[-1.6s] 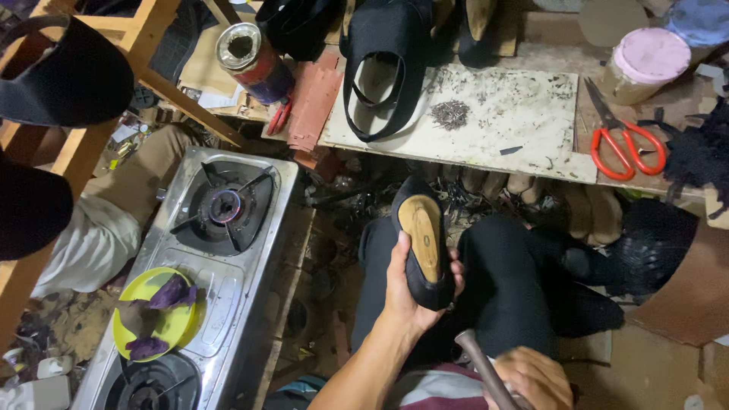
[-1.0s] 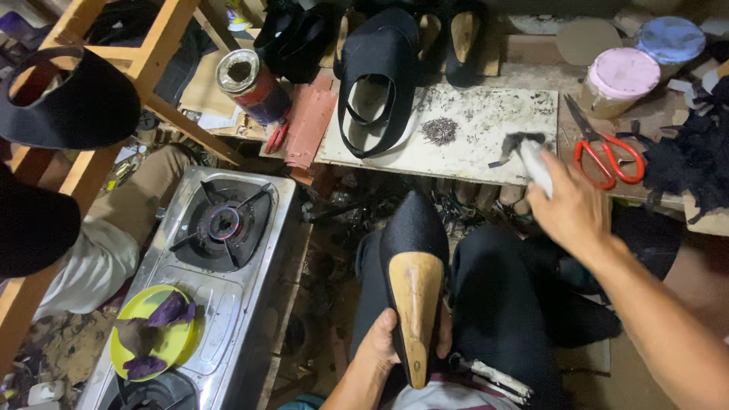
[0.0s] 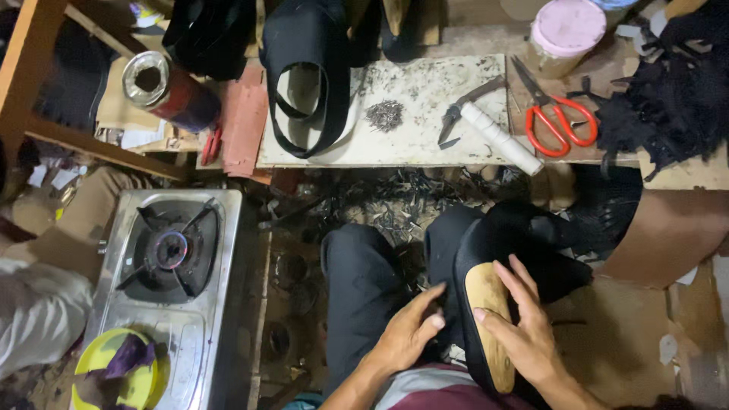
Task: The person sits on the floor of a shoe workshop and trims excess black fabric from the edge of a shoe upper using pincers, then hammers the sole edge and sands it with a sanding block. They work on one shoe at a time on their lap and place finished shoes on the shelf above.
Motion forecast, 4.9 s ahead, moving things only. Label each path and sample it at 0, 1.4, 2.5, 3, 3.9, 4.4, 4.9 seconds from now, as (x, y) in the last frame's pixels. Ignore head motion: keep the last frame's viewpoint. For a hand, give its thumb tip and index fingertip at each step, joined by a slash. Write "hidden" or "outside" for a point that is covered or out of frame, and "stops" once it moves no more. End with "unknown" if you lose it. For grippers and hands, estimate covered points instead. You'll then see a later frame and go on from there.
black ruffled trim strap: hidden hidden hidden hidden (565, 182) (554, 188) (495, 273)
left hand: (443, 319)/(440, 292) (378, 337)/(375, 316) (443, 352)/(439, 328) (455, 358)/(452, 330) (511, 270)/(498, 227) (519, 192)/(533, 187) (471, 263)/(487, 263)
right hand: (479, 314)/(499, 265) (483, 333)/(504, 287) (495, 298)/(505, 265) (613, 165)/(631, 150) (577, 185)/(578, 178) (607, 174)/(606, 144) (516, 279)/(500, 249)

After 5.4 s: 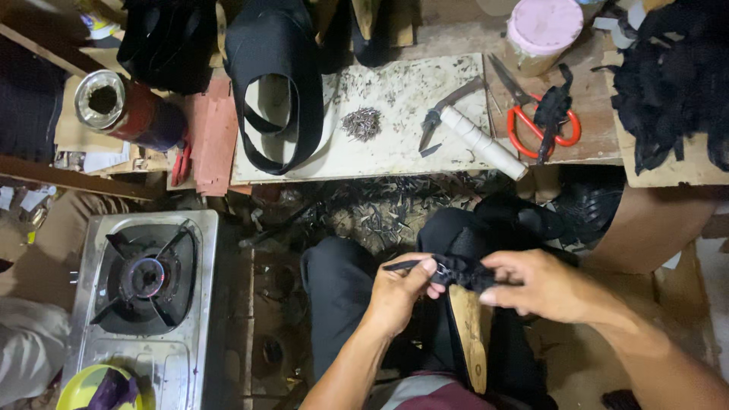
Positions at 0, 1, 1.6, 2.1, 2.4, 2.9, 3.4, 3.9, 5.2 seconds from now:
black pointed shoe on wooden last: (469, 310) (469, 310) (469, 310) (469, 310) (459, 325) (455, 352) (457, 385) (504, 340) (500, 349)
black ruffled trim strap: (459, 271) (472, 267) (471, 268) (462, 276) (455, 289) (430, 329) (420, 325) (503, 310) (490, 338)
left hand: (430, 264)/(439, 262) (444, 266)/(440, 270) (441, 266)/(439, 271) (428, 271)/(427, 274) (423, 277)/(423, 282) (422, 304)/(426, 311) (437, 326)/(441, 331) (477, 299)/(476, 300) (483, 398)/(501, 317)
right hand: (487, 297)/(481, 275) (509, 269)/(505, 274) (507, 269)/(507, 269) (504, 275)/(504, 274) (497, 283)/(492, 279) (481, 350)/(476, 344) (476, 381)/(461, 320) (523, 291)/(521, 274) (531, 299)/(512, 299)

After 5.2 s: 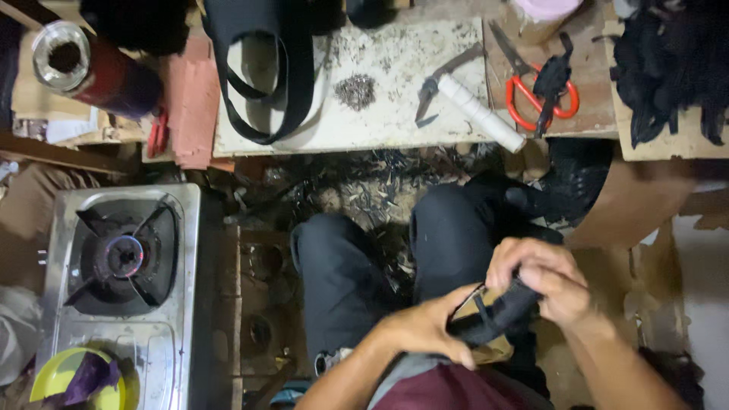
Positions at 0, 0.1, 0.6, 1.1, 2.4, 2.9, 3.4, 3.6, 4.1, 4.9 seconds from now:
black pointed shoe on wooden last: (496, 319) (485, 286) (396, 238) (401, 241) (370, 238) (370, 238) (394, 242) (392, 244) (391, 242) (376, 245)
hammer with white wrapped handle: (467, 105) (467, 105) (460, 93) (472, 279) hidden (479, 247) (601, 330) (477, 266) (587, 318) (515, 270)
black ruffled trim strap: (484, 310) (479, 285) (422, 233) (426, 226) (409, 230) (409, 230) (424, 236) (423, 236) (423, 236) (413, 235)
left hand: (477, 367)/(494, 289) (478, 346)/(462, 276) (390, 271)/(385, 208) (394, 271)/(393, 210) (64, 317)/(49, 317) (316, 270)/(289, 232) (362, 279)/(335, 227) (362, 281)/(335, 229) (362, 280)/(336, 228) (210, 125)/(191, 121)
right hand: (528, 269)/(508, 270) (517, 217)/(505, 212) (468, 115)/(469, 79) (471, 300)/(476, 269) unknown

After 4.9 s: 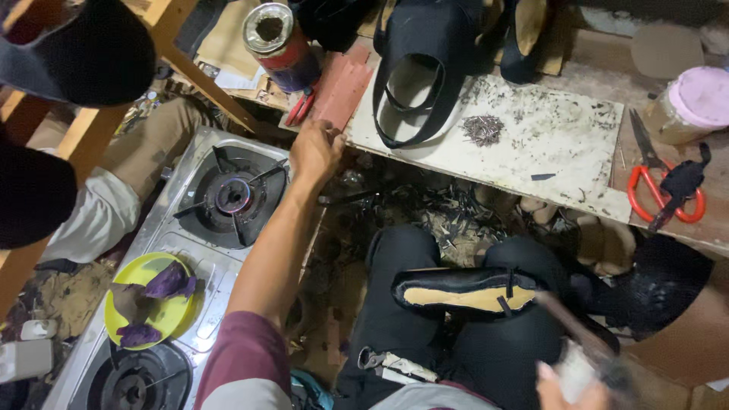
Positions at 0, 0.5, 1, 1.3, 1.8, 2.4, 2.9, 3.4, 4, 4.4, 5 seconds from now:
hammer with white wrapped handle: (579, 367) (547, 344) (554, 333) (552, 324) (561, 341) (568, 301) (547, 286) (553, 289) (582, 396) (598, 400) (577, 378)
black ruffled trim strap: (506, 296) (506, 296) (506, 296) (506, 296) (506, 296) (509, 281) (508, 275) stops
flat pink strip: hidden (332, 76) (227, 175) (216, 181) (478, 349) (486, 301) (470, 290) (473, 289) (470, 288) (468, 289) (464, 287)
left hand: (345, 130)/(330, 121) (334, 119)/(323, 125) (221, 221)/(211, 202) (205, 219)/(194, 198) (410, 358)/(423, 347) (408, 270)/(416, 253) (416, 279)/(416, 255) (429, 282)/(419, 259) (426, 281)/(416, 258) (422, 281)/(411, 259) (419, 280)/(414, 261)
right hand: (531, 357)/(557, 332) (518, 352)/(551, 334) (525, 347)/(552, 332) (526, 341)/(550, 325) (532, 366)/(540, 341) (531, 313)/(547, 300) (513, 302)/(528, 289) (532, 317)/(547, 304) (521, 373)/(527, 360) (546, 373)/(553, 369) (524, 365)/(536, 356)

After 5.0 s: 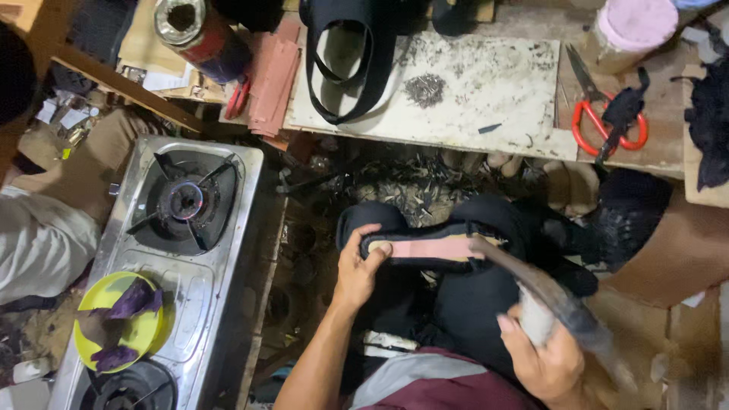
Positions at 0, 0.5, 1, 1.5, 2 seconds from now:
black pointed shoe on wooden last: (433, 247) (440, 244) (452, 301) (456, 274) (470, 195)
hammer with white wrapped handle: (540, 312) (448, 297) (530, 145) (553, 118) (553, 118)
black ruffled trim strap: (469, 230) (474, 227) (492, 284) (487, 262) (472, 153)
left hand: (387, 248)/(381, 230) (370, 235)/(382, 227) (415, 340)/(415, 282) (424, 283)/(418, 241) (445, 245)/(445, 211)
right hand: (494, 310)/(504, 299) (444, 304)/(447, 283) (530, 175)/(542, 140) (539, 167)/(554, 137) (449, 240)/(477, 202)

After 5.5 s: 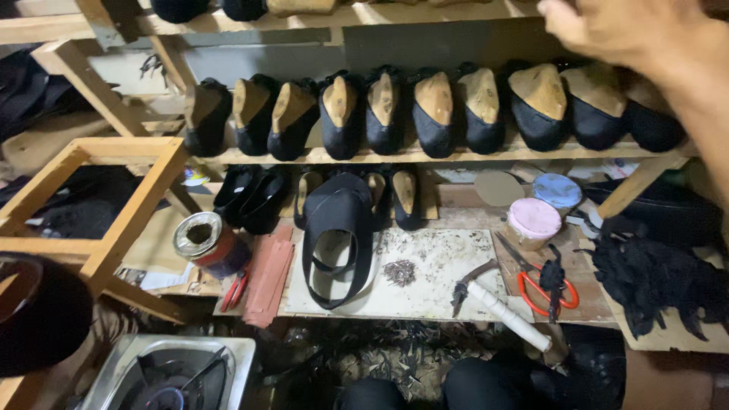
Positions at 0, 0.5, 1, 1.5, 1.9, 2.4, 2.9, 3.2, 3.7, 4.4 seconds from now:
bare wooden shoe last: hidden hidden hidden (310, 387) (117, 349) (121, 398) outside outside outside outside

